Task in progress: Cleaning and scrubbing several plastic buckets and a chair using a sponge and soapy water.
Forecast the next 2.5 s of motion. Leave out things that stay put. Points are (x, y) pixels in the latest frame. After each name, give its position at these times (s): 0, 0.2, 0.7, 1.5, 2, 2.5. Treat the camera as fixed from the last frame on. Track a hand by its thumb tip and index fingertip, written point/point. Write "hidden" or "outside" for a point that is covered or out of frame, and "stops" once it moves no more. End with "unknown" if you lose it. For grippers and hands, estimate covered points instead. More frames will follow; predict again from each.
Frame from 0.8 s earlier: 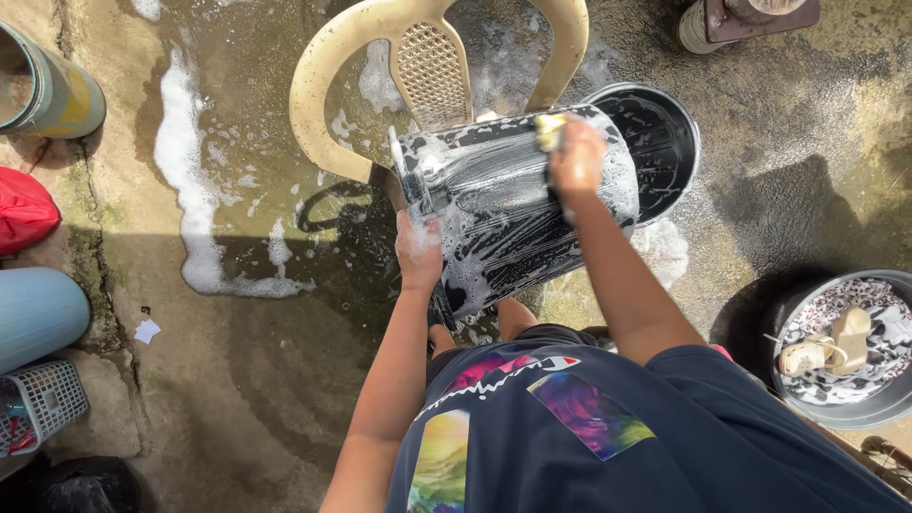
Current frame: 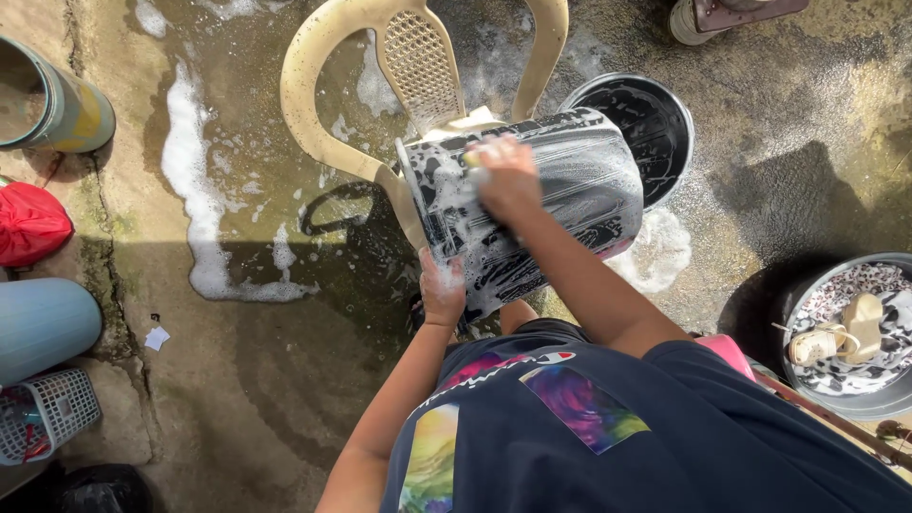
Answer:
soapy black plastic bucket: (522, 208) (504, 208) (489, 181) (478, 196) (618, 228) (618, 228)
yellow and green sponge: (477, 161) (421, 181) (498, 142) (574, 184) (565, 331) (510, 401)
left hand: (458, 265)/(433, 247) (432, 254)/(410, 239) (416, 204)/(413, 192) (422, 233)/(392, 203) (508, 333)/(531, 322) (496, 356)/(508, 348)
right hand: (480, 175)/(474, 159) (416, 191)/(408, 168) (495, 152)/(498, 128) (593, 177)/(581, 158) (591, 343)/(582, 319) (534, 405)/(528, 399)

